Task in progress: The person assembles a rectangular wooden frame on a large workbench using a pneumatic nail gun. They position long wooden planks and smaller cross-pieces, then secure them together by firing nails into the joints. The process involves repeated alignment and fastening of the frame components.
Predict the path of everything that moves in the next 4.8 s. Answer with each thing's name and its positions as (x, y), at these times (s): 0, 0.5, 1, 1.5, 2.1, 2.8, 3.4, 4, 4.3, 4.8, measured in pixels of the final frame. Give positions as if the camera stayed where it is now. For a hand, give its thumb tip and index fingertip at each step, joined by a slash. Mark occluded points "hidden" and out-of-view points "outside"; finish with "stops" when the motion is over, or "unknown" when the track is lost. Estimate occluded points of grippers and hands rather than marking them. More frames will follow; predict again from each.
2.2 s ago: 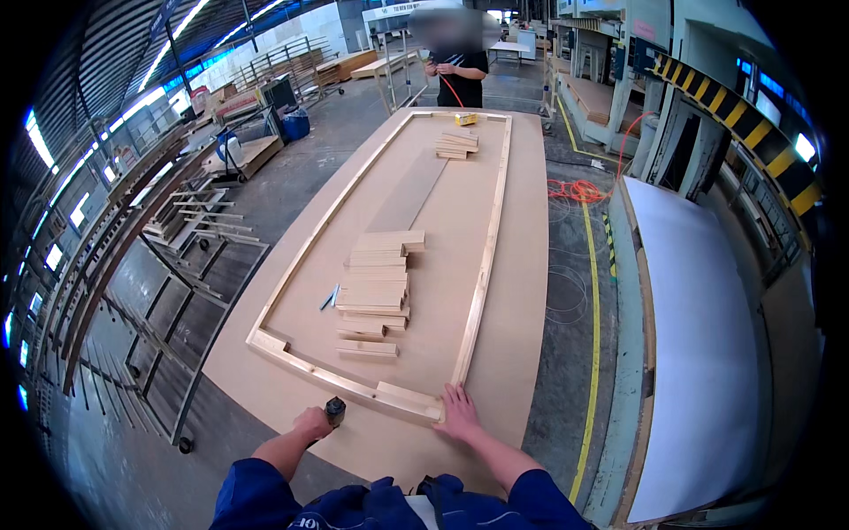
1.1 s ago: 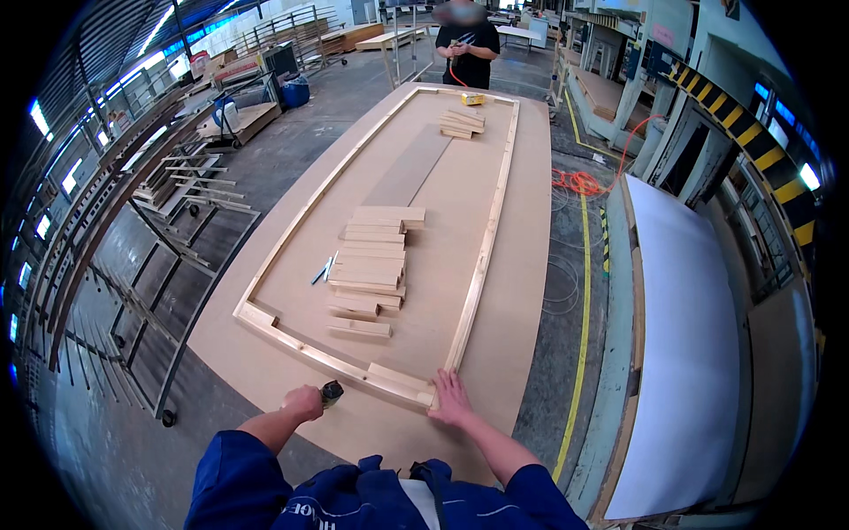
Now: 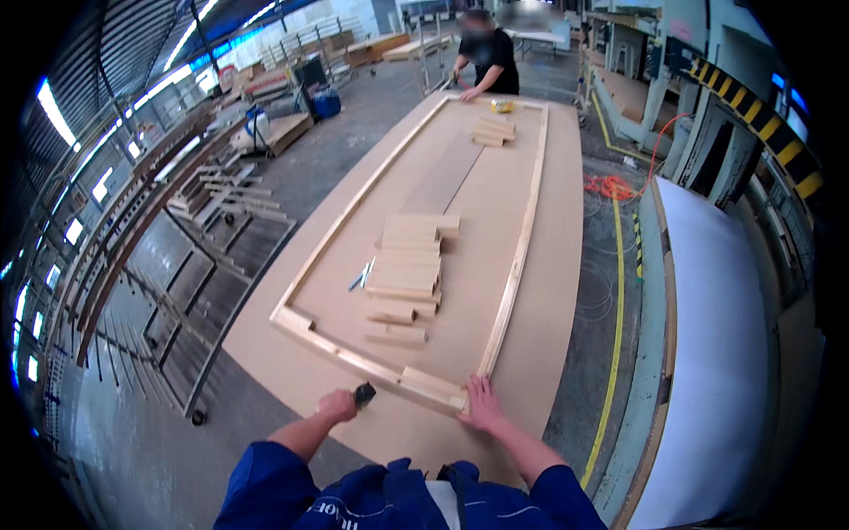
yellow and black pneumatic nail gun: (361, 396) (405, 428) (423, 420) (441, 398) (446, 400) (429, 406) (438, 405) (442, 407) (443, 407) (421, 408)
left hand: (349, 409)/(347, 407) (404, 443)/(395, 436) (429, 433)/(422, 426) (446, 409)/(436, 415) (453, 412)/(442, 413) (436, 420)/(425, 422) (445, 420)/(434, 423) (449, 420)/(437, 421) (449, 420)/(438, 422) (430, 422)/(422, 423)
right hand: (460, 416)/(471, 382) (459, 417)/(472, 379) (469, 388)/(484, 391) (464, 389)/(480, 391) stops

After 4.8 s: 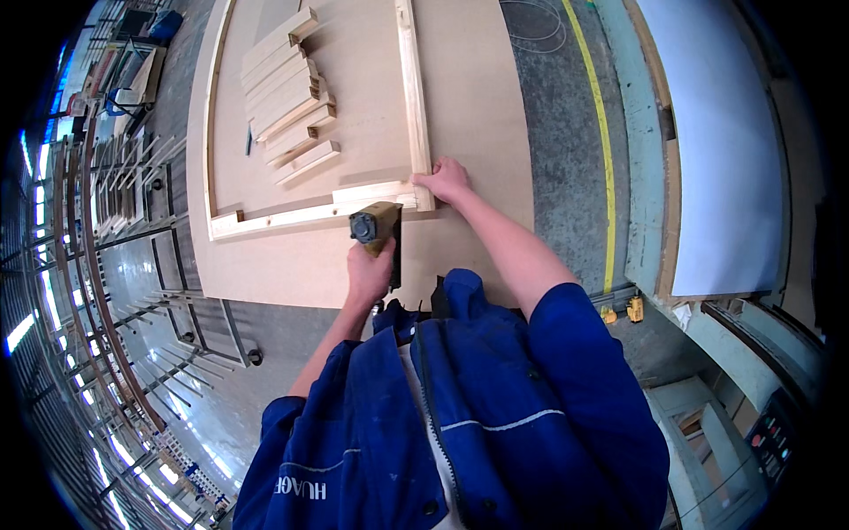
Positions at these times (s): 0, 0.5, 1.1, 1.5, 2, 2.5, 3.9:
yellow and black pneumatic nail gun: (373, 229) (331, 224) (369, 218) (388, 224) (398, 229) (394, 223) (377, 242)
left hand: (390, 242)/(385, 245) (326, 235)/(326, 222) (370, 232)/(366, 223) (399, 234)/(395, 232) (402, 236)/(396, 231) (400, 234)/(395, 230) (388, 251)/(382, 252)
right hand: (414, 182)/(437, 178) (419, 208)/(441, 192) (430, 205)/(441, 193) (433, 201)/(439, 195) (432, 199)/(437, 196) (432, 198)/(438, 196) (422, 207)/(444, 199)

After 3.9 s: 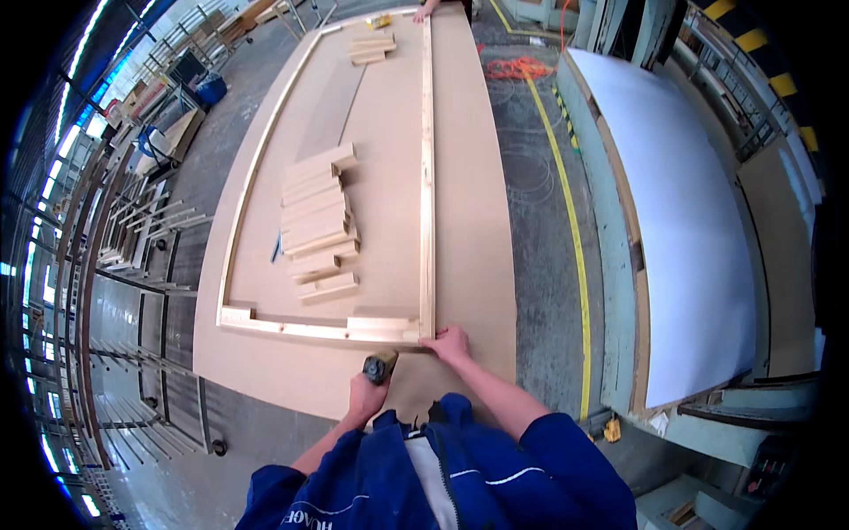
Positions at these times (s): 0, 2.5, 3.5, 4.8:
yellow and black pneumatic nail gun: (379, 367) (380, 371) (379, 367) (210, 339)
left hand: (389, 375)/(382, 376) (388, 381)/(379, 380) (394, 380)/(385, 383) (212, 352)/(206, 337)

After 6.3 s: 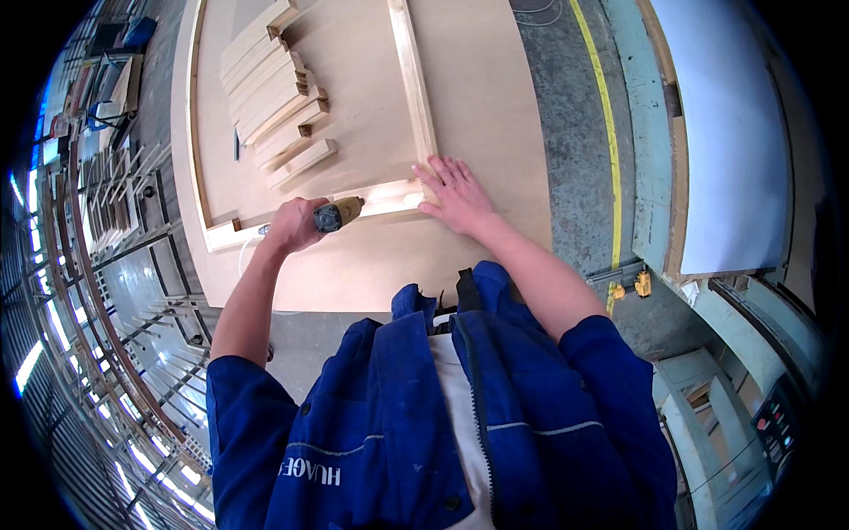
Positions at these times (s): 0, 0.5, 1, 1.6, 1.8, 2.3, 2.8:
yellow and black pneumatic nail gun: (334, 215) (366, 209) (353, 216) (403, 222) (406, 223) (409, 224) (356, 214)
left hand: (326, 226)/(327, 213) (356, 221)/(356, 208) (365, 228)/(362, 217) (417, 236)/(411, 238) (420, 237)/(415, 241) (425, 234)/(419, 244) (372, 232)/(365, 225)

